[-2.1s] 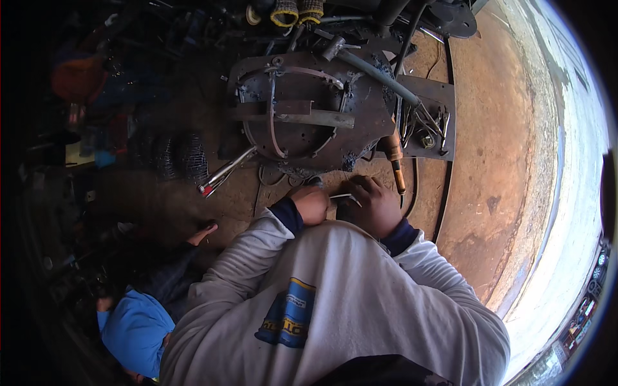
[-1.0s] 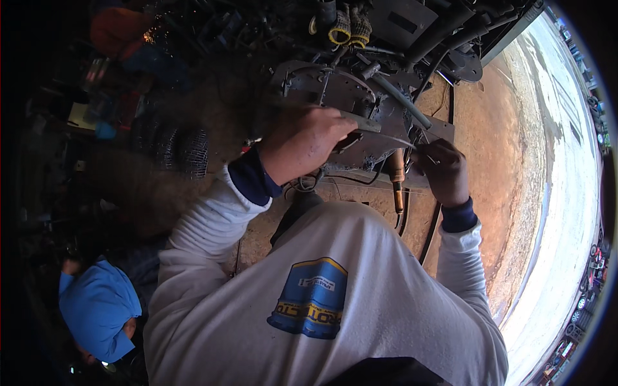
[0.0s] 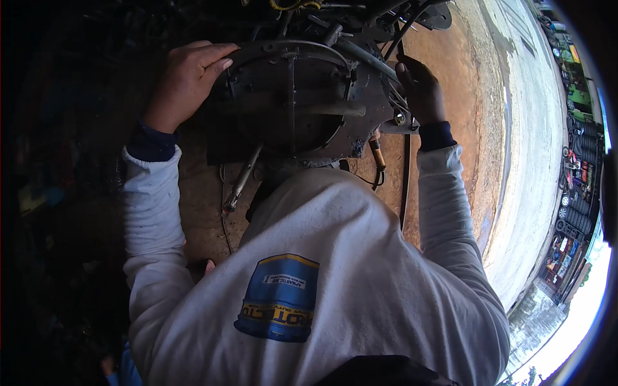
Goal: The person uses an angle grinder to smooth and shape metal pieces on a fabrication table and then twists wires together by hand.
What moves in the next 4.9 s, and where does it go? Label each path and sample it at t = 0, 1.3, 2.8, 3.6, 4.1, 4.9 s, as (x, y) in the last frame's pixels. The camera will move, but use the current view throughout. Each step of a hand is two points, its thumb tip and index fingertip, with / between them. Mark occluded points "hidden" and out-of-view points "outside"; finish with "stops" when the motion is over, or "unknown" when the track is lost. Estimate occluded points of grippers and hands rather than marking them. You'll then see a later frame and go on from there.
left hand: (229, 57)/(235, 44) (258, 57)/(267, 46) (247, 58)/(253, 50) (245, 60)/(249, 51) (238, 58)/(241, 50) (243, 59)/(248, 51)
right hand: (395, 67)/(398, 58) (356, 64)/(353, 57) (349, 62)/(345, 54) (359, 71)/(353, 66) (358, 58)/(355, 50) (368, 55)/(362, 48)

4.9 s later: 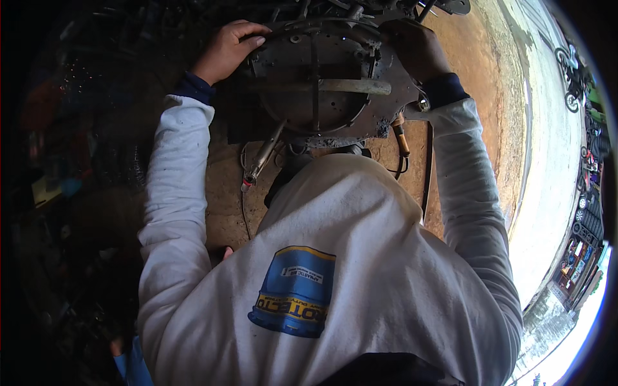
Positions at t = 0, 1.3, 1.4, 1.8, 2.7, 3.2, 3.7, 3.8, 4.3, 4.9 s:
curved thin metal rod: (323, 20) (323, 9) outside (405, 70) (506, 203) (513, 144) (511, 59) (507, 44) outside hidden
left hand: (262, 39)/(267, 31) (261, 22)/(261, 16) (266, 10)/(266, 5) (346, 69)/(354, 59) (485, 202)/(489, 193) (504, 122)/(501, 127) (510, 44)/(507, 50) (507, 30)/(504, 36) (494, 12)/(486, 1) unknown
right hand: (389, 34)/(382, 27) (375, 34)/(371, 24) (384, 37)/(381, 26) (431, 103)/(430, 93) (516, 209)/(518, 208) (522, 150)/(524, 147) (518, 73)/(516, 71) (512, 59)/(510, 57) outside/(486, 2) unknown

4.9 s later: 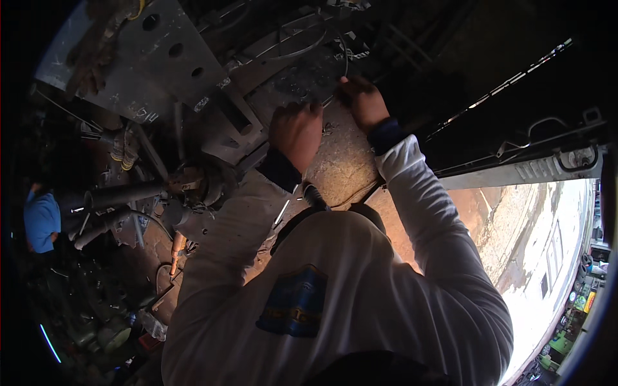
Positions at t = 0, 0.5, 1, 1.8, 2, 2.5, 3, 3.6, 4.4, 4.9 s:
curved thin metal rod: (340, 85) (333, 56) (329, 47) (328, 44) (326, 42) (324, 42) (324, 46) (324, 45) (334, 42) (368, 5)
left hand: (316, 114)/(317, 104) (324, 75)/(325, 68) (321, 72)/(322, 68) (327, 61)/(324, 59) (320, 57)/(319, 55) (316, 60)/(317, 55) (325, 60)/(325, 51) (323, 59)/(315, 49) (324, 55)/(325, 52) (358, 57)/(340, 22)
right hand: (341, 86)/(339, 88) (331, 67)/(330, 59) (327, 50)/(322, 58) (330, 46)/(317, 49) (326, 44)/(312, 46) (326, 45)/(313, 47) (331, 45)/(312, 50) (324, 47)/(314, 51) (333, 54)/(326, 40) (357, 16)/(353, 21)

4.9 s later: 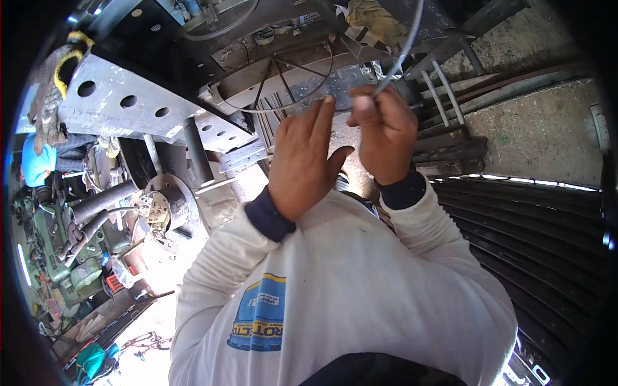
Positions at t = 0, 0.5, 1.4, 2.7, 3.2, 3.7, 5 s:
curved thin metal rod: (388, 79) (349, 102) (324, 99) (321, 92) (320, 89) (321, 88) (190, 219)
left hand: (345, 148)/(333, 95) (331, 134)/(336, 120) (304, 123)/(307, 116) (309, 111)/(306, 110) (310, 105)/(303, 104) (308, 106)/(298, 109) (166, 270)/(199, 253)
right hand: (360, 98)/(355, 97) (348, 97)/(334, 100) (329, 90)/(326, 98) (327, 91)/(308, 91) (323, 91)/(311, 93) (318, 89)/(311, 95) (207, 184)/(209, 182)

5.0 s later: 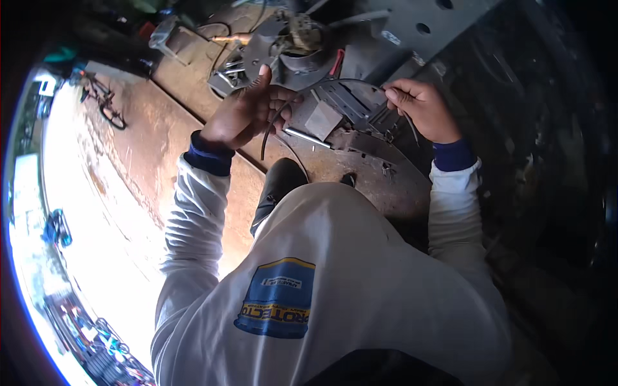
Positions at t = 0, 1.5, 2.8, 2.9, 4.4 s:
curved thin metal rod: (333, 81) (149, 96) outside outside outside
left hand: (266, 68)/(299, 101) (132, 117)/(138, 111) outside outside outside
right hand: (387, 93)/(382, 93) (164, 89)/(167, 89) outside outside outside

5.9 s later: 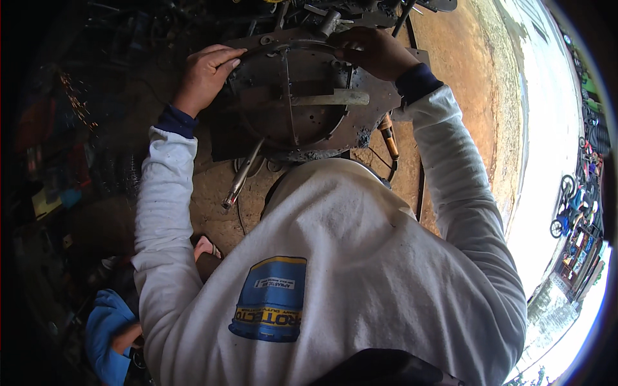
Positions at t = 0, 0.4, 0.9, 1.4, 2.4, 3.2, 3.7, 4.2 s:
curved thin metal rod: (288, 43) (278, 46) (272, 49) (278, 49) (290, 47) (286, 47) (274, 49) (292, 45)
left hand: (235, 60)/(242, 49) (235, 61)/(242, 51) (244, 56)/(248, 53) (250, 55)/(255, 57) (250, 57)/(256, 55) (251, 57)/(260, 52) (255, 51)/(265, 48) (261, 47)/(271, 56)
right hand: (337, 51)/(329, 40) (288, 16)/(296, 38) (279, 27)/(293, 41) (283, 22)/(302, 48) (329, 48)/(325, 41) (313, 28)/(322, 38) (276, 30)/(291, 41) (305, 8)/(300, 27)

